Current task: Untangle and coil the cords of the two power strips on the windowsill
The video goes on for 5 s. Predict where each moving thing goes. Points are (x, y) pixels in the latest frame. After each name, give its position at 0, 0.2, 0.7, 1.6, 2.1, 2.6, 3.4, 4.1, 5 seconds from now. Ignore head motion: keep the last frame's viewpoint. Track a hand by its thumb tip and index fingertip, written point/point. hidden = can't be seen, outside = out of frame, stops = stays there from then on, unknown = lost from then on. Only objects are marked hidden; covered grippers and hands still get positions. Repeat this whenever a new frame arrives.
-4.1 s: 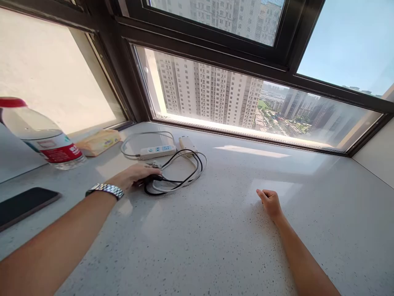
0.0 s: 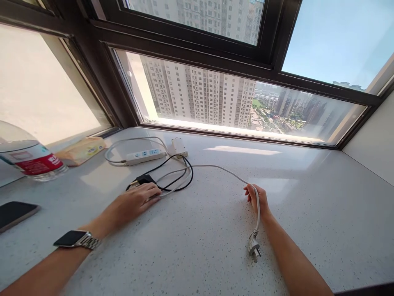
left hand: (158, 197)/(160, 197) (165, 189)/(167, 192) (153, 177)/(145, 171) (157, 189)/(159, 181) (180, 186)/(178, 178) (198, 187)/(197, 182) (197, 195)/(197, 194) (191, 176)/(187, 171) (179, 198)/(190, 188)

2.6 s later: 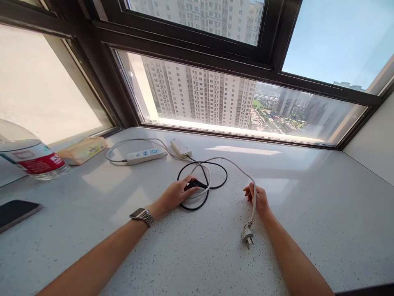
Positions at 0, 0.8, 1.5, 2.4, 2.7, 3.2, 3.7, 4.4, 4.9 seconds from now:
left hand: (199, 186)/(197, 181) (197, 194)/(198, 194) (191, 176)/(188, 171) (180, 197)/(191, 188) (185, 196)/(187, 194) (119, 179)/(113, 180) (141, 195)/(114, 190) unknown

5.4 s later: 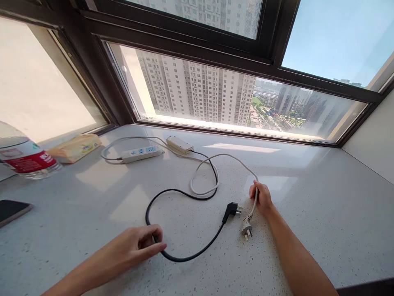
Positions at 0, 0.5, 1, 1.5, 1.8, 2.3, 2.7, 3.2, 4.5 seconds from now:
white power strip with grey cord: (141, 153) (140, 153) (141, 153) (141, 153) (141, 154) (143, 153) (142, 152) (140, 153) (246, 163)
cream power strip with black cord: (179, 145) (178, 145) (180, 145) (180, 145) (180, 145) (180, 145) (179, 143) (177, 143) (159, 142)
left hand: (168, 254)/(166, 253) (225, 228)/(216, 237) (207, 173)/(202, 165) (215, 182)/(218, 183) (234, 241)/(229, 245) (248, 197)/(254, 195) (210, 166)/(206, 166) (190, 169)/(191, 164) (222, 195)/(223, 185)
right hand: (256, 179)/(251, 196) (254, 180)/(249, 190) (251, 182)/(249, 192) (260, 177)/(253, 184) (267, 177)/(256, 186) (279, 176)/(270, 187) (256, 178)/(254, 186) (242, 193)/(252, 203) (365, 175)/(363, 192)

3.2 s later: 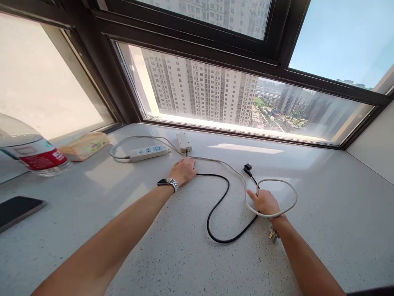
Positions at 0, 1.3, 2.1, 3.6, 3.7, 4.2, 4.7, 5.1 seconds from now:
white power strip with grey cord: (148, 152) (250, 163) (250, 164) (243, 163) (243, 162) hidden hidden hidden
cream power strip with black cord: (183, 143) (167, 141) hidden (161, 136) stops
left hand: (195, 168)/(196, 164) (228, 195)/(228, 185) unknown
right hand: (247, 194)/(257, 204) (373, 179)/(370, 196) (257, 188)/(261, 201) (322, 143)/(317, 158) (328, 141)/(321, 161) (256, 144)/(243, 147) (255, 145)/(240, 151) (256, 144)/(240, 150)

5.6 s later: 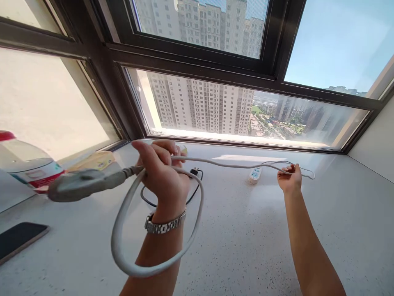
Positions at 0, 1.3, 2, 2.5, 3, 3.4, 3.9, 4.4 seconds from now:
white power strip with grey cord: (255, 174) (252, 162) (253, 162) (254, 162) (288, 181) (277, 196) (278, 182) (250, 194)
left hand: (129, 135)/(165, 168) (264, 197)/(278, 187) (261, 197)/(271, 194) (230, 162)/(229, 179) unknown
right hand: (296, 163)/(293, 167) (285, 156)/(280, 165) (281, 158)/(275, 170) (287, 166)/(286, 169) (311, 168)/(309, 167) (283, 158)/(283, 163) (253, 164)/(249, 171) (256, 163)/(254, 174)

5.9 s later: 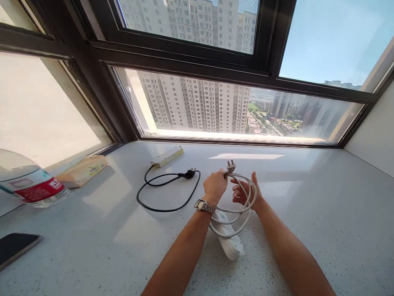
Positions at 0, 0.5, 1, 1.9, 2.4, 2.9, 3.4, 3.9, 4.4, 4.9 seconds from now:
white power strip with grey cord: (228, 237) (231, 236) (242, 248) (247, 266) (252, 271) (252, 269) (237, 271) (236, 269) (245, 269) (244, 264)
left hand: (225, 177)/(224, 177) (228, 177)/(227, 178) (224, 176)/(226, 185) (226, 190)/(230, 202) (233, 201)/(239, 238) (234, 200)/(225, 204) (226, 192)/(223, 194) (218, 188)/(214, 188) (226, 193)/(222, 194) (224, 197)/(218, 198)
right hand: (251, 172)/(232, 183) (259, 183)/(244, 190) (261, 183)/(255, 196) (252, 221)/(246, 220) (262, 189)/(252, 200) (247, 190)/(242, 206) (239, 198)/(239, 213) (237, 200)/(237, 215) (240, 203)/(239, 204) (242, 200)/(238, 204)

